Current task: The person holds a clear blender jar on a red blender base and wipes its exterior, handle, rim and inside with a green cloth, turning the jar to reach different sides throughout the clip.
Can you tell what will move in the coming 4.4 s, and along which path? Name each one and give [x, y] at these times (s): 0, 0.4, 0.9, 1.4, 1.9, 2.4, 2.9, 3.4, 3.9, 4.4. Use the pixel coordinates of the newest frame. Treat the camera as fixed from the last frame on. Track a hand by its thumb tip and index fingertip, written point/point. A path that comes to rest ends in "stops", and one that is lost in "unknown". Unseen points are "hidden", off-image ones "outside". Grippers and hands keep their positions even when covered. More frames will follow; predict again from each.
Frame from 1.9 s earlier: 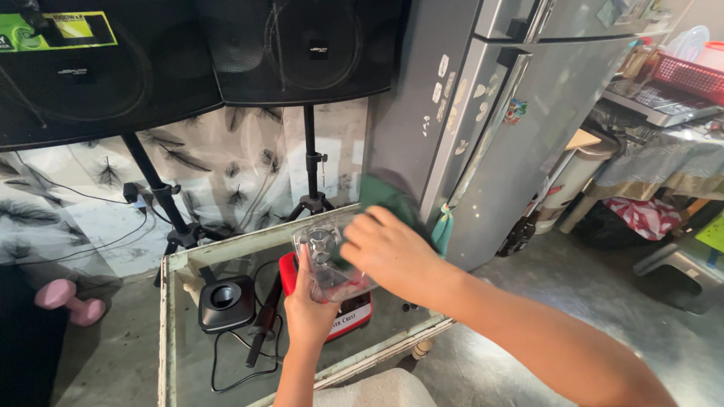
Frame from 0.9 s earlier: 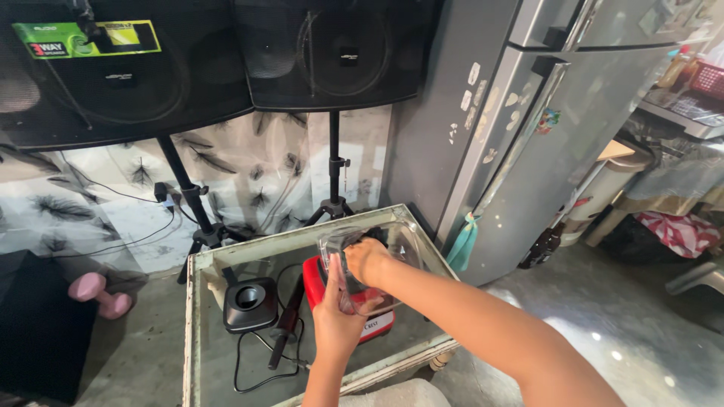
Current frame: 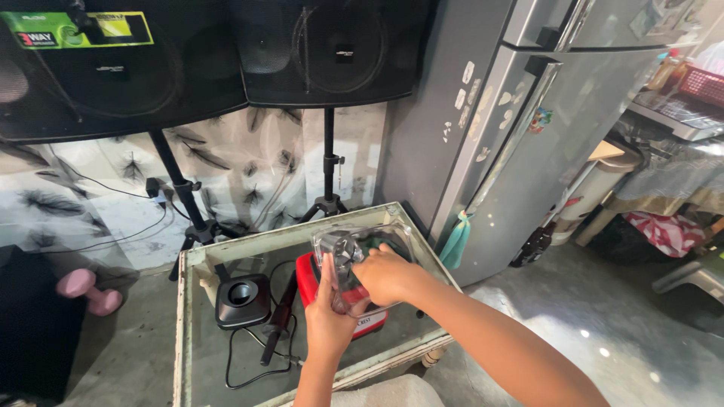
dark green cloth: [382, 246] [400, 258] [351, 271] [355, 258] [343, 268] [367, 283] [354, 272] [342, 278] [337, 275] [356, 282]
left hand: [370, 297]/[323, 253] [362, 298]/[319, 251] [364, 300]/[319, 257] [369, 295]/[322, 255] [364, 299]/[318, 257] [362, 297]/[323, 253] [347, 300]/[323, 251] [366, 297]/[318, 254] [363, 299]/[316, 255] [356, 305]/[322, 253]
right hand: [376, 296]/[366, 280] [411, 290]/[382, 273] [353, 290]/[348, 279] [341, 282]/[345, 280] [340, 282]/[343, 279] [379, 300]/[369, 295] [356, 290]/[353, 286] [344, 280]/[348, 279] [343, 283]/[340, 274] [358, 275]/[358, 266]

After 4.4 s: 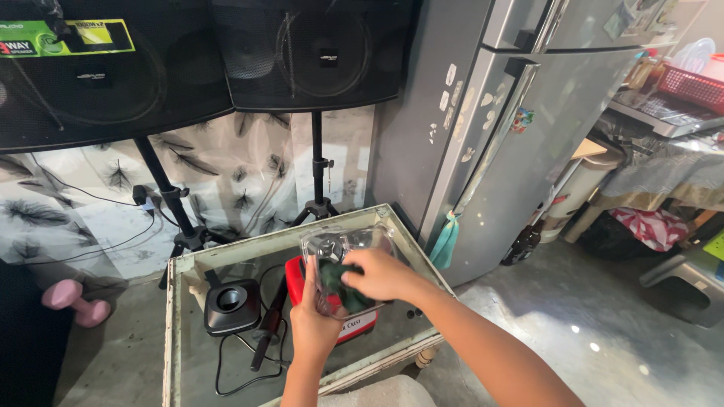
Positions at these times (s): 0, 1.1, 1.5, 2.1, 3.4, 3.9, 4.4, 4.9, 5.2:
dark green cloth: [343, 284] [335, 276] [338, 273] [334, 260] [331, 249] [334, 250] [343, 247] [366, 240] [336, 264]
left hand: [344, 307]/[308, 256] [354, 297]/[301, 256] [356, 296]/[303, 252] [354, 292]/[302, 249] [355, 298]/[306, 255] [354, 300]/[304, 255] [358, 294]/[306, 254] [357, 292]/[307, 250] [336, 303]/[309, 254]
right hand: [344, 277]/[345, 268] [316, 265]/[323, 260] [313, 256]/[312, 249] [353, 247]/[347, 239] [343, 214]/[330, 218] [346, 224]/[331, 224] [369, 241]/[354, 234] [373, 263]/[375, 234] [339, 279]/[330, 257]

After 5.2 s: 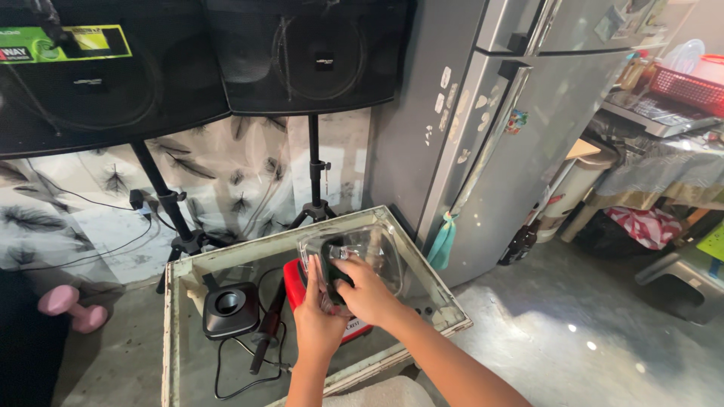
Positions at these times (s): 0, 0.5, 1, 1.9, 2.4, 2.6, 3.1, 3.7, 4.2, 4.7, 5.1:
dark green cloth: [335, 267] [327, 267] [339, 254] [338, 292] [368, 307] [368, 285] [364, 296] [357, 269] [363, 269] [344, 283] [393, 297]
left hand: [335, 306]/[308, 257] [358, 301]/[304, 259] [355, 305]/[304, 264] [355, 311]/[312, 266] [342, 310]/[311, 260] [356, 307]/[309, 262] [348, 307]/[310, 266] [362, 307]/[312, 266] [360, 309]/[313, 265] [346, 309]/[309, 261] [345, 302]/[305, 253]
right hand: [338, 281]/[328, 260] [331, 279]/[324, 265] [326, 276]/[329, 268] [347, 298]/[341, 292] [410, 315]/[375, 310] [406, 295]/[376, 274] [353, 315]/[352, 314] [331, 285]/[337, 278] [330, 281]/[335, 279] [354, 301]/[335, 293] [405, 301]/[377, 304]

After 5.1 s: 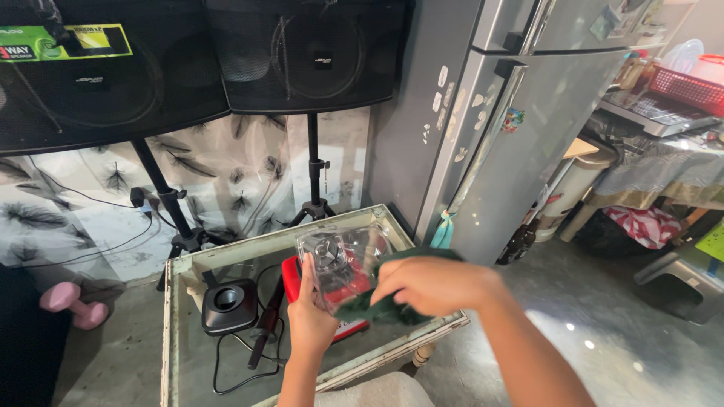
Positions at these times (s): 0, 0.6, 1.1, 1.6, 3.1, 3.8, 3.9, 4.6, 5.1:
dark green cloth: [390, 295] [393, 236] [364, 242] [348, 244] [369, 279] [352, 261] [348, 261] [353, 280] [382, 292]
left hand: [343, 300]/[303, 252] [354, 290]/[302, 248] [357, 297]/[306, 252] [357, 303]/[307, 256] [340, 303]/[304, 257] [355, 304]/[305, 262] [356, 304]/[305, 262] [347, 306]/[306, 258] [348, 301]/[301, 254]
right hand: [401, 299]/[374, 302] [368, 279]/[371, 269] [359, 271]/[356, 267] [342, 267]/[340, 262] [364, 307]/[343, 296] [329, 284]/[328, 281] [331, 280]/[329, 278] [359, 301]/[336, 294] [386, 293]/[361, 282]

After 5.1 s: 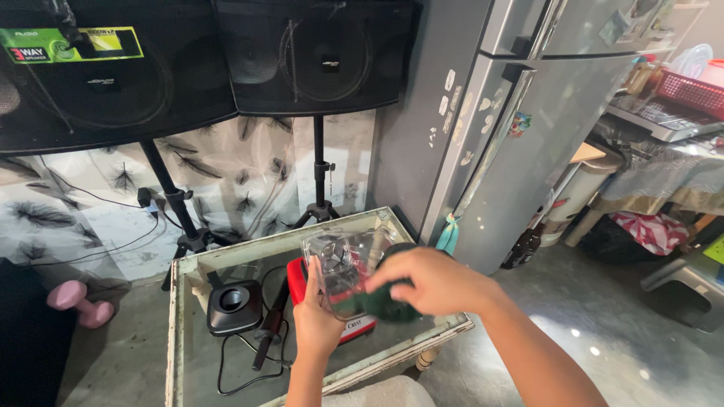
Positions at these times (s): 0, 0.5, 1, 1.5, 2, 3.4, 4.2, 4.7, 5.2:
dark green cloth: [390, 293] [326, 274] [345, 259] [347, 259] [343, 276] [353, 283] [361, 264] [352, 293] [424, 330]
left hand: [355, 301]/[309, 254] [338, 292]/[310, 253] [362, 302]/[313, 260] [361, 305]/[312, 261] [361, 305]/[313, 260] [355, 311]/[312, 261] [361, 308]/[312, 260] [349, 315]/[315, 262] [365, 306]/[313, 258]
right hand: [394, 295]/[369, 283] [333, 288]/[334, 265] [322, 271]/[325, 263] [324, 278]/[327, 271] [343, 289]/[338, 278] [347, 293]/[334, 288] [328, 276]/[336, 275] [361, 305]/[348, 300] [431, 328]/[414, 325]

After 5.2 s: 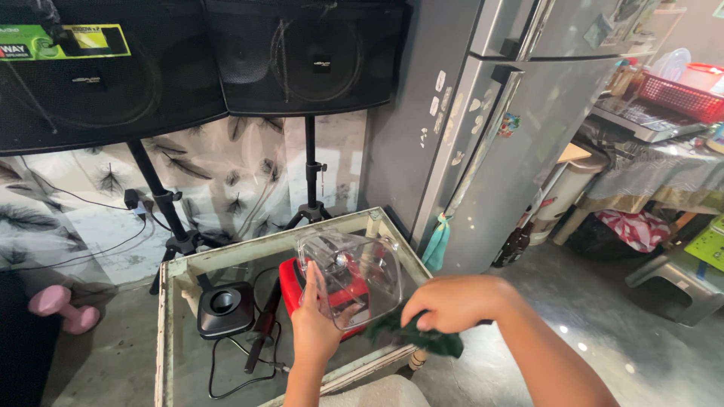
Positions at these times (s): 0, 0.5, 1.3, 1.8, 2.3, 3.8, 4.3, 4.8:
dark green cloth: [416, 331] [365, 250] [343, 258] [346, 259] [341, 276] [368, 248] [347, 256] [347, 260]
right hand: [424, 329]/[407, 326] [358, 289]/[352, 269] [313, 270]/[317, 257] [318, 278]/[324, 275] [349, 301]/[343, 293] [356, 280]/[356, 272] [329, 270]/[327, 266] [340, 282]/[340, 277]

